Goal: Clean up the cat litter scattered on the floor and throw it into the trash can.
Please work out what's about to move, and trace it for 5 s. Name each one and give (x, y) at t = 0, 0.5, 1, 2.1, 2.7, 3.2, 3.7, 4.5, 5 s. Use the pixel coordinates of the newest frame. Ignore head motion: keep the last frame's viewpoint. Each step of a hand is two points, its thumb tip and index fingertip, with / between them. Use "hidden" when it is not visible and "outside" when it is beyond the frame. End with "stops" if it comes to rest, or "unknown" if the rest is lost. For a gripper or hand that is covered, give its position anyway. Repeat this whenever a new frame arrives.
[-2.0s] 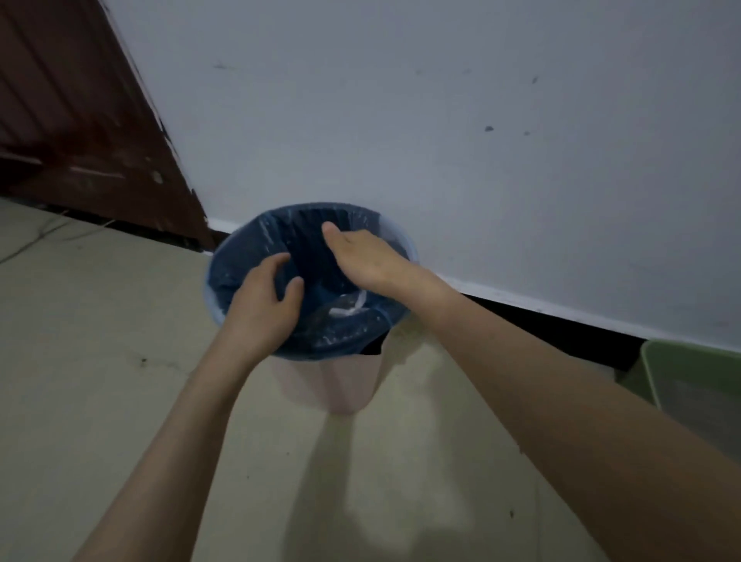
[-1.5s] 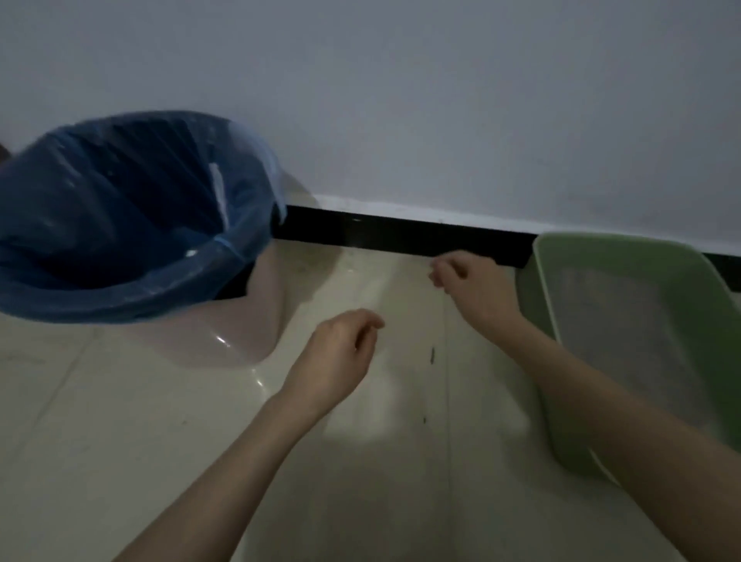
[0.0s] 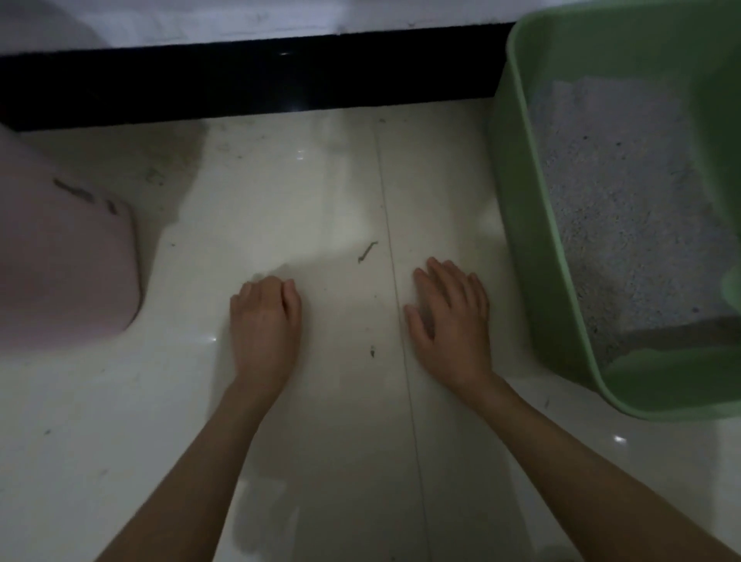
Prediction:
small brown strand of litter debris: (367, 251) (367, 251) (358, 253) hidden (358, 253) (358, 253) (358, 253) (346, 249) (350, 252)
right hand: (412, 299)/(420, 267) (351, 266)/(360, 245) (355, 253)/(360, 256) unknown

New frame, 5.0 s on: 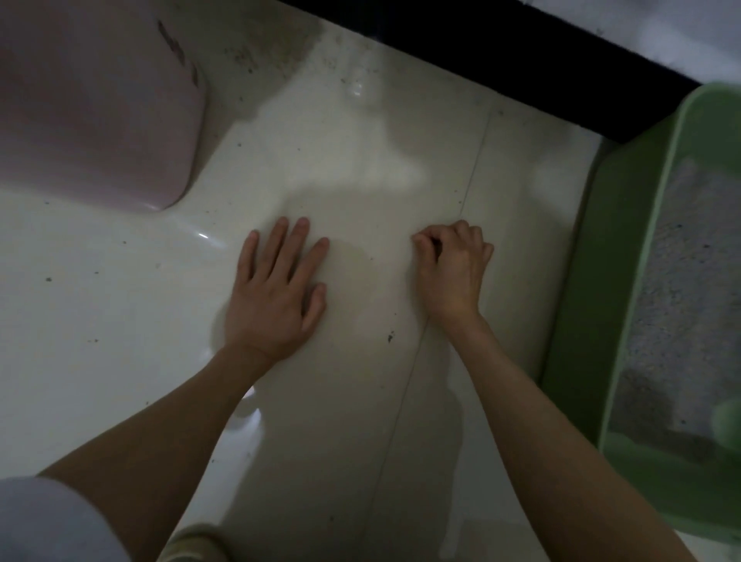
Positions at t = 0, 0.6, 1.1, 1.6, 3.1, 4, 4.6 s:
right hand: (421, 231)/(420, 238) (450, 293)/(450, 318) unknown

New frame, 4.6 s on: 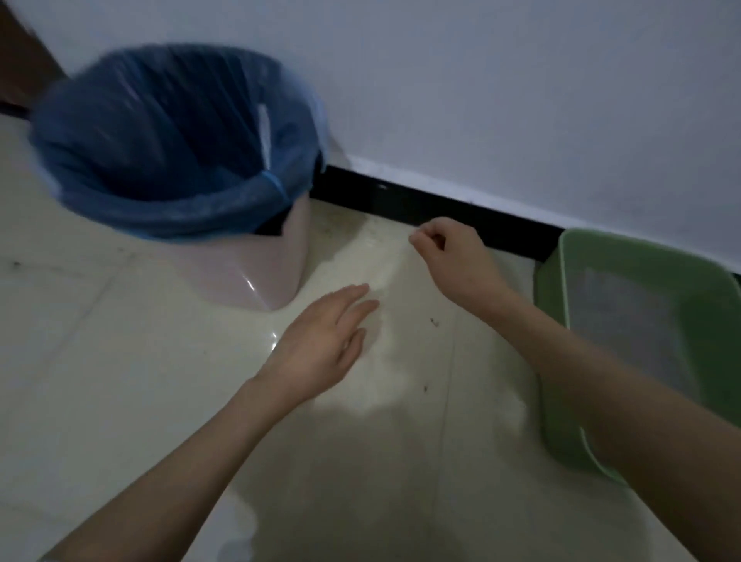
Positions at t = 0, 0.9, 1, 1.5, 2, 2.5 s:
left hand: (361, 328)/(368, 302) (239, 229)/(235, 179) (237, 228)/(234, 179) (245, 240)/(235, 187) (433, 310)/(439, 265) (604, 454)/(587, 422)
right hand: (410, 230)/(410, 247) (267, 131)/(262, 135) (257, 134)/(260, 140) (323, 164)/(325, 165) (507, 302)/(505, 267) (698, 470)/(698, 438)

